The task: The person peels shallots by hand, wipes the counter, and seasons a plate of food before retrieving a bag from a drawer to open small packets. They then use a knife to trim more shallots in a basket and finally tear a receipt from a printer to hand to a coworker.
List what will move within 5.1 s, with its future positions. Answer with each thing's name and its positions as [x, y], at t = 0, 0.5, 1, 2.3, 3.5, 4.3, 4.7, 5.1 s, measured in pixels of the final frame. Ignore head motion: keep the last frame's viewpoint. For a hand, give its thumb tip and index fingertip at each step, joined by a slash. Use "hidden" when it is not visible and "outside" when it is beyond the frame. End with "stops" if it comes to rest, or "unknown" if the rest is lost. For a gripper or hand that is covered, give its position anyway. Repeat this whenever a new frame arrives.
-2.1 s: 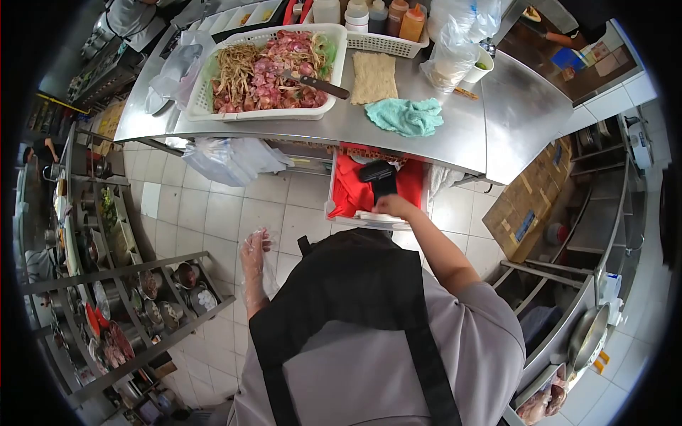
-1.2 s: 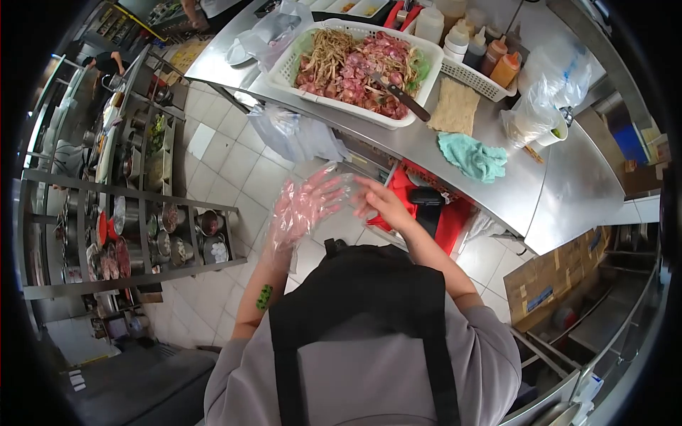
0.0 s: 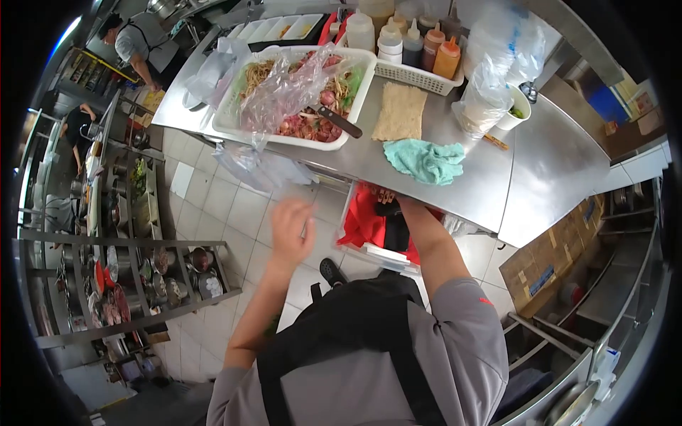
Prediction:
white plastic drawer with red contents: [388, 226] [388, 226] [388, 226] [393, 210] hidden hidden hidden hidden
white plastic bag with red print: hidden [397, 207] [400, 216] [433, 207] [469, 202] [462, 207] [475, 201] [484, 203]
left hand: [311, 218]/[312, 206] [378, 232]/[378, 227] [376, 212]/[382, 208] [398, 204]/[400, 200] [474, 178]/[471, 174] [467, 172]/[457, 172] [478, 179]/[470, 160] [484, 171]/[480, 160]
right hand: [392, 168]/[394, 159] [411, 220]/[408, 215] [425, 228]/[428, 215] [454, 199]/[452, 183] [485, 184]/[487, 184] [477, 192]/[478, 192] [505, 186]/[506, 189] [524, 187]/[523, 186]

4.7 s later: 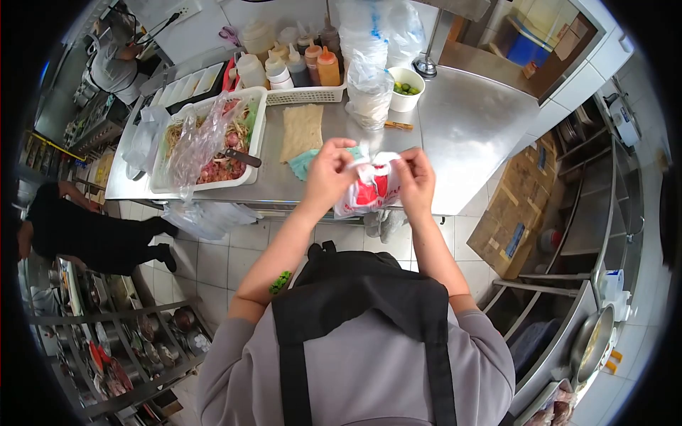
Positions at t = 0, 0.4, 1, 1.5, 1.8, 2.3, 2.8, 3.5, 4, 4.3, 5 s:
white plastic bag with red print: [369, 184] [376, 183] [392, 165] [383, 174] [380, 181] [406, 160] [411, 169] [395, 166] [403, 168] stops
left hand: [363, 164]/[351, 150] [361, 155]/[358, 146] [366, 141]/[372, 146] [373, 157]/[367, 159] [377, 159]/[369, 164] [403, 140]/[394, 136] [385, 177]/[407, 156] [371, 170]/[388, 151] [399, 162]/[397, 161] [396, 160]/[394, 159] [390, 170]/[389, 163]
right hand: [395, 160]/[397, 163] [415, 153]/[413, 153] [391, 184]/[392, 171] [394, 198]/[394, 194] [375, 195]/[375, 187] [442, 156]/[428, 135] [414, 195]/[406, 183] [404, 175]/[406, 162] stops

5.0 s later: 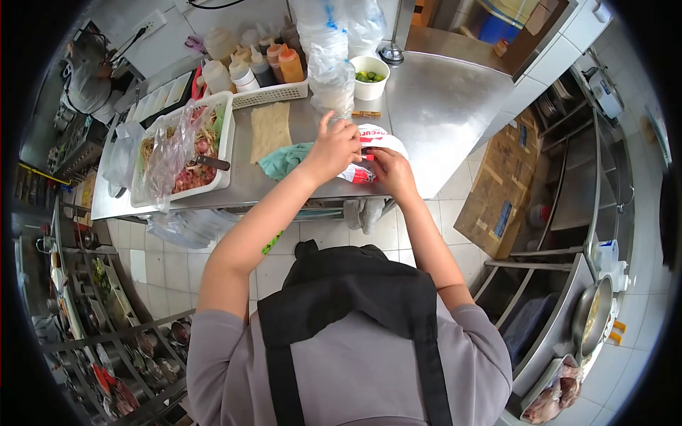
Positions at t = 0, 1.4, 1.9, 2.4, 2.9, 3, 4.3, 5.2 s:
white plastic bag with red print: [373, 153] [355, 162] [352, 161] [352, 159] [352, 160] [354, 160] [345, 163] [345, 163]
left hand: [357, 159]/[355, 152] [344, 164]/[344, 162] [345, 165]/[340, 162] [339, 161]/[337, 159] [339, 160]/[333, 156] [342, 159]/[338, 159] [351, 156]/[347, 141] [352, 154]/[354, 136]
right hand: [373, 161]/[372, 154] [357, 171]/[357, 150] [350, 178]/[349, 143] [351, 178]/[349, 146] [348, 178]/[345, 146] [349, 176]/[348, 144] [355, 157]/[353, 143] [357, 150]/[358, 145]

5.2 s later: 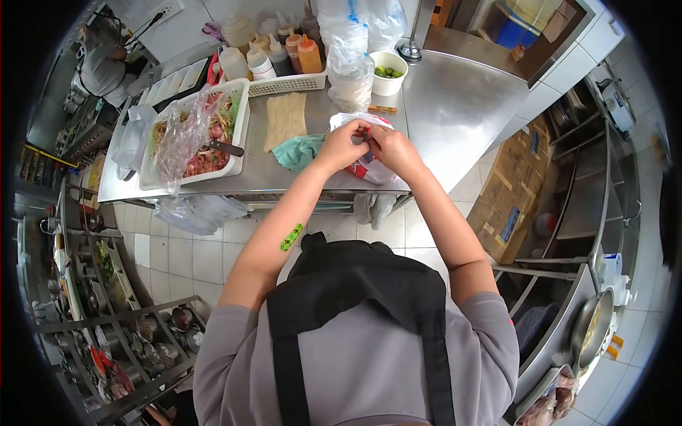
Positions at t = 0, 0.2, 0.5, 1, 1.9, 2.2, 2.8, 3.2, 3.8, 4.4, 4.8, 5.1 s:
small blue box: [361, 141] [358, 143] [357, 145] [368, 135] [359, 150] [360, 150] [360, 151] [359, 150] [359, 148] [362, 148] [361, 149] [359, 155]
left hand: [368, 147]/[370, 130] [368, 153]/[369, 130] [359, 146]/[354, 130] [350, 142]/[347, 130] [350, 149]/[347, 147] [346, 149]/[351, 146] [352, 152]/[352, 147] [348, 141]/[345, 139] [349, 141]/[342, 137] [352, 138]/[348, 135] [353, 140]/[352, 136] [352, 144]/[355, 141]
right hand: [373, 143]/[374, 139] [368, 142]/[370, 136] [372, 142]/[369, 135] [379, 139]/[378, 120] [367, 151]/[367, 139] [367, 155]/[367, 145] [364, 155]/[364, 143] [365, 147]/[364, 135] [366, 143]/[365, 131] [365, 140]/[365, 127] [365, 144]/[363, 134] [361, 150]/[360, 136]

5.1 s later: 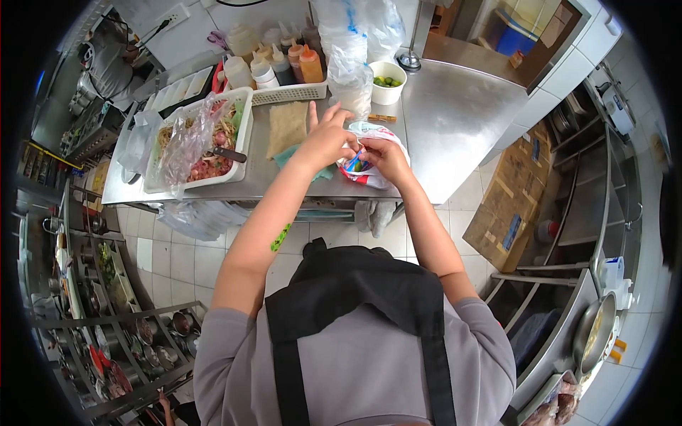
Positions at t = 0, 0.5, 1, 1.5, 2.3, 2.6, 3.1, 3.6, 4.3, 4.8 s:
small white and red packet: hidden hidden [360, 149] [347, 123] [336, 133] [339, 130] [342, 129] [356, 142] [370, 135] [363, 129]
left hand: [351, 152]/[354, 148] [350, 155]/[359, 150] [352, 157]/[354, 156] [329, 122]/[329, 123] [322, 137]/[326, 132] [325, 134]/[331, 127] [346, 135]/[335, 109] [349, 129]/[350, 126] [366, 146]/[361, 131] [349, 152]/[345, 148]
right hand: [361, 157]/[359, 144] [362, 158]/[361, 143] [363, 158]/[362, 146] [368, 149]/[369, 140] [346, 135]/[345, 117] [352, 135]/[354, 123] [350, 131]/[351, 129] [364, 124]/[363, 128] [378, 134]/[376, 132] [370, 122]/[370, 120]

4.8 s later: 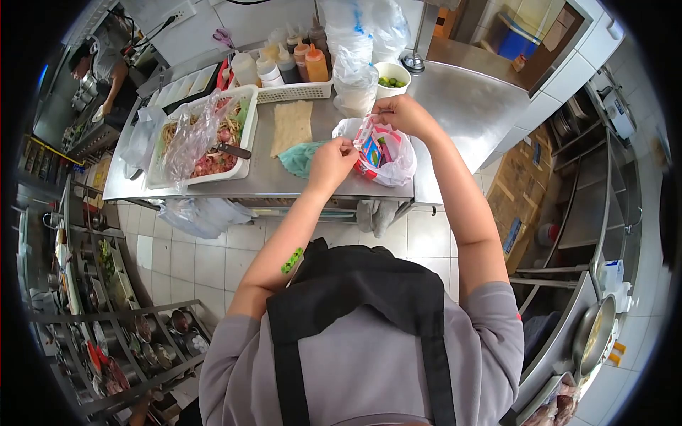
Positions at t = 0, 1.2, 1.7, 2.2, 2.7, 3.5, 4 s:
white plastic drawer with red contents: hidden hidden hidden hidden [313, 227] [321, 232] [331, 238]
small white and red packet: [368, 128] hidden hidden hidden [350, 245] [348, 239] [344, 247]
left hand: [354, 151]/[350, 146] [361, 149]/[356, 145] [339, 210]/[341, 211] [321, 188]/[325, 188] [326, 247]/[329, 252] [319, 204]/[317, 203] [318, 212]/[316, 209]
right hand: [375, 122]/[375, 120] [372, 139]/[371, 137] [377, 144]/[371, 136] [368, 177]/[366, 161] [349, 228]/[344, 238] [348, 226]/[341, 229] [339, 232]/[335, 240]

